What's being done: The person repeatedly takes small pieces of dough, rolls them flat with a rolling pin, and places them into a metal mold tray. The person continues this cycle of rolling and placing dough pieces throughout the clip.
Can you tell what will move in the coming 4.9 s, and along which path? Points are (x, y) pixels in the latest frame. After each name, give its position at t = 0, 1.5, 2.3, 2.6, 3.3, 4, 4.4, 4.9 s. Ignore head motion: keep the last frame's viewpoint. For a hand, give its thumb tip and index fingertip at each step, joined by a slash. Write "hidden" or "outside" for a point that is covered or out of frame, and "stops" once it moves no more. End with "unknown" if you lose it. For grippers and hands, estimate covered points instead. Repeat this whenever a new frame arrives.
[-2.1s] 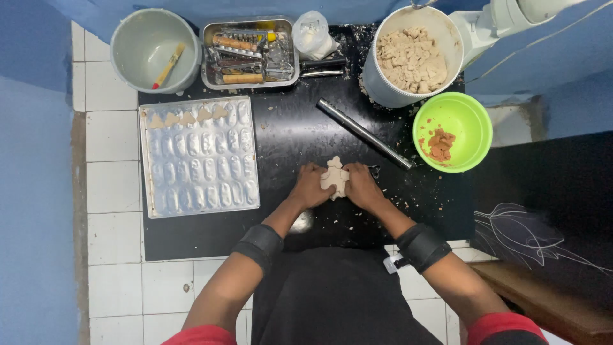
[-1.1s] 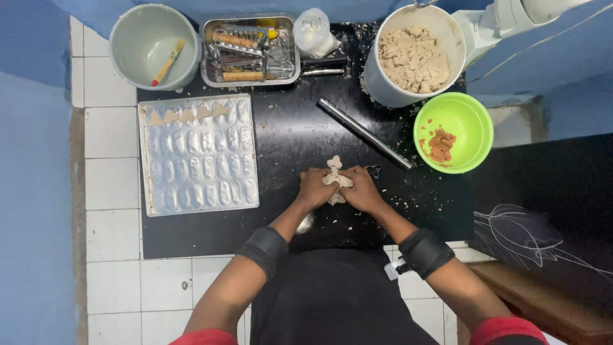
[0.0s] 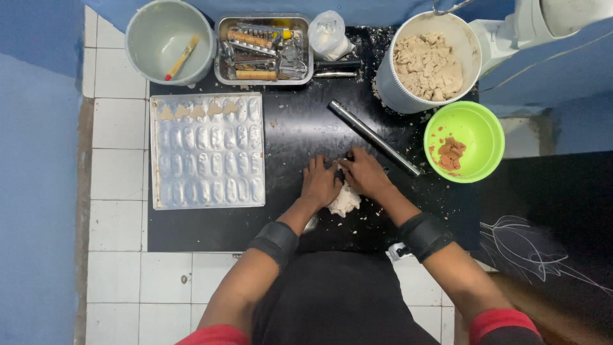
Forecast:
lump of beige dough: (344, 198) (344, 198) (327, 200) (333, 208) (332, 202) (325, 188) (332, 191) (337, 180)
small three-lobed dough cutout: (340, 170) (234, 112) (245, 115) stops
left hand: (336, 182)/(334, 163) (216, 133)/(217, 110) (294, 178)/(299, 164) (316, 200)/(316, 183) (324, 176)/(320, 177) (318, 152)/(344, 167) (330, 151)/(342, 167) (315, 146)/(348, 164)
right hand: (346, 173)/(339, 160) (236, 110)/(233, 103) (311, 201)/(314, 175) (330, 230)/(325, 192) (332, 216)/(329, 188) (324, 197)/(322, 167) (332, 188)/(324, 165) (331, 187)/(334, 163)

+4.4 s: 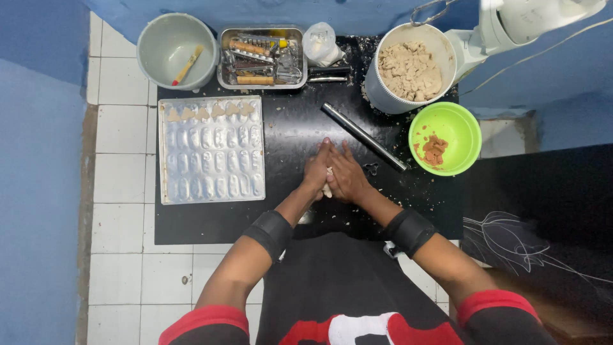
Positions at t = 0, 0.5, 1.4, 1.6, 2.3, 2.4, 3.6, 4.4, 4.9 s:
steel rolling pin: (364, 137) (364, 137) (364, 137) (364, 137) (360, 141) (360, 141) (343, 171) stops
lump of beige dough: (329, 179) (333, 169) (340, 165) (341, 165) (340, 172) (340, 172) (335, 164) stops
left hand: (326, 140)/(337, 157) (312, 137)/(343, 155) (350, 186)/(347, 147) (344, 179)/(349, 161) (344, 190)/(359, 162) (346, 186)/(348, 167) (320, 165)/(304, 177) (315, 159)/(303, 173) (313, 167)/(306, 171)
right hand: (328, 173)/(321, 152) (328, 173)/(330, 150) (369, 185)/(359, 165) (382, 182)/(371, 167) (368, 154)/(369, 139) (368, 155)/(369, 140) (347, 168)/(359, 173) (351, 163)/(358, 171) (354, 168)/(361, 172)

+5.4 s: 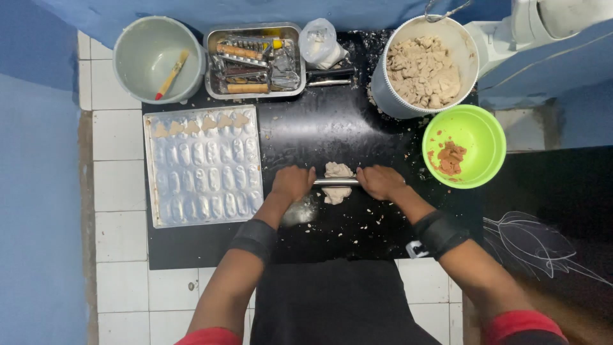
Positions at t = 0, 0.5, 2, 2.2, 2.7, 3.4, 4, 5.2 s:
left hand: (314, 170)/(302, 183) (314, 161)/(302, 176) (316, 174)/(310, 180) (312, 174)/(307, 165) (317, 182)/(312, 159) (321, 189)/(311, 166) (319, 187)/(309, 166) (316, 163)/(310, 139)
right hand: (358, 171)/(369, 184) (359, 160)/(374, 176) (361, 174)/(366, 179) (362, 170)/(368, 167) (355, 183)/(363, 158) (360, 185)/(369, 161) (355, 185)/(368, 160) (354, 160)/(358, 135)

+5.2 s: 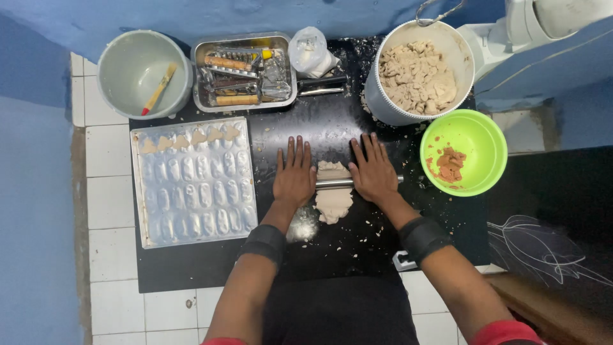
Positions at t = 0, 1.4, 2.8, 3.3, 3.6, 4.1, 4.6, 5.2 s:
steel rolling pin: (346, 182) (361, 159) stops
lump of beige dough: (333, 193) (335, 190) (330, 193) (330, 193) (332, 194) (337, 200) stops
small metal cookie cutter: hidden (387, 210) (331, 185) (332, 185) hidden hidden hidden (375, 196)
left hand: (313, 168)/(306, 143) (350, 201)/(343, 194) (317, 198)/(299, 167) (316, 187)/(306, 164) (320, 183)/(323, 157) (329, 189)/(333, 170) (321, 215)/(319, 180) (324, 217)/(322, 191)
right hand: (351, 164)/(356, 138) (386, 184)/(392, 165) (332, 191)/(331, 189) (331, 194)/(331, 190) (345, 190)/(343, 180) (347, 191)/(346, 173) (353, 202)/(341, 176) (351, 208)/(342, 190)

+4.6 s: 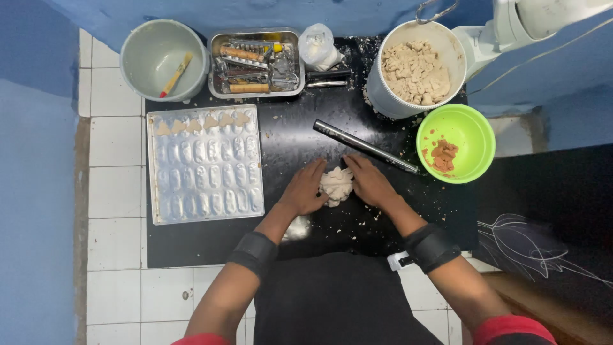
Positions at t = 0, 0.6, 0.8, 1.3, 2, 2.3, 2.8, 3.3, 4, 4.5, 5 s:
small three-lobed dough cutout: hidden (336, 170) (336, 170) (336, 170) (336, 170) (333, 172) (331, 176) (330, 175) (232, 160) (134, 151) (124, 143)
left hand: (325, 195)/(323, 161) (328, 198)/(326, 175) (331, 199)/(327, 178) (323, 202)/(326, 178) (316, 189)/(321, 172) (328, 187)/(326, 166) (327, 187)/(332, 173) (327, 184)/(329, 173) (234, 162)/(233, 155) (145, 157)/(145, 149) (147, 161)/(148, 148)
right hand: (356, 182)/(345, 157) (353, 189)/(345, 173) (352, 190)/(344, 175) (351, 190)/(343, 180) (348, 176)/(347, 169) (339, 176)/(332, 166) (340, 176)/(335, 168) (336, 177)/(334, 171) (250, 159)/(248, 150) (161, 147)/(160, 139) (153, 142)/(153, 138)

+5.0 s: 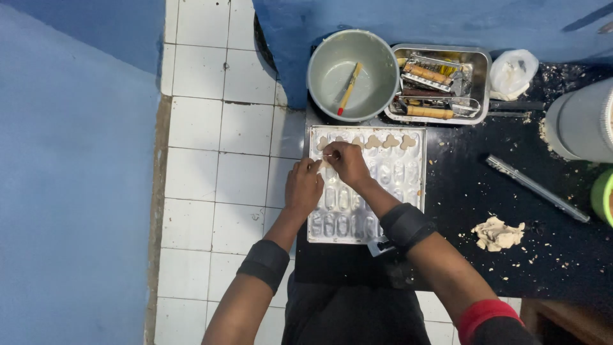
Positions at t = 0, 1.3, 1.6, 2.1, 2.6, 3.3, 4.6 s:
steel rolling pin: (536, 189) (536, 189) (536, 189) (536, 189) (536, 189) (536, 189) (525, 197)
lump of beige dough: (498, 234) (489, 236) (487, 238) (502, 234) (516, 232) (493, 213) (499, 218)
small three-lobed dough cutout: (323, 164) (393, 181) stops
left hand: (318, 176)/(319, 162) (490, 227)/(492, 214) (488, 231)/(489, 216) (515, 206)/(522, 228) (533, 206)/(527, 229) (523, 244)/(536, 213) (529, 223)/(526, 205)
right hand: (326, 157)/(326, 152) (499, 254)/(494, 230) (496, 252)/(493, 229) (533, 249)/(530, 224) (570, 248)/(545, 218) (558, 245)/(547, 239) (526, 219)/(537, 191)

